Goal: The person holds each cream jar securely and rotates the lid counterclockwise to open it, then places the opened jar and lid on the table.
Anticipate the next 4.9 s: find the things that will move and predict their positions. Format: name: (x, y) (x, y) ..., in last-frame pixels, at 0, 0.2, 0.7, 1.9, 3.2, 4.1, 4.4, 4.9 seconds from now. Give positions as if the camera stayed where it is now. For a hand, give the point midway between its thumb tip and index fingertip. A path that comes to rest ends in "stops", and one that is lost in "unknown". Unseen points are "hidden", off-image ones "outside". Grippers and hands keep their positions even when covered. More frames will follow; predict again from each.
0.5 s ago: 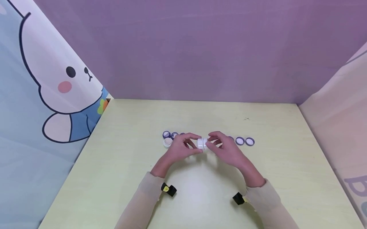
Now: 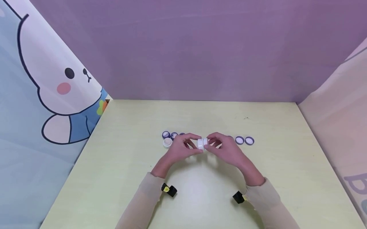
white jar lid: (205, 142) (206, 143) (207, 144) (206, 143) (211, 154) (214, 151) (221, 146) (232, 145)
right hand: (205, 143) (205, 144) (206, 144) (204, 144) (210, 151) (211, 151) (218, 147) (228, 145)

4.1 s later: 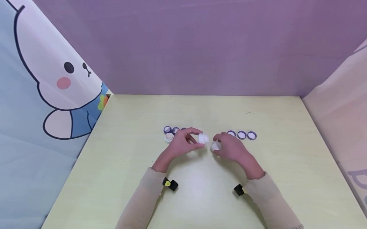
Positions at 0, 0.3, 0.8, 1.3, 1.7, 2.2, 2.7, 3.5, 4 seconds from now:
small white cream jar: (203, 139) (202, 138) (200, 140) (197, 140) (196, 141) (196, 143) (196, 145) (187, 142) (180, 139)
white jar lid: (216, 146) (223, 142) (234, 141) (243, 142) (245, 144) (245, 144) (247, 145) (247, 146) hidden
left hand: (202, 140) (201, 139) (200, 141) (198, 141) (196, 143) (197, 145) (197, 147) (188, 143) (180, 139)
right hand: (213, 147) (220, 142) (230, 141) (239, 142) (242, 143) (243, 145) (244, 146) (246, 144) (240, 138)

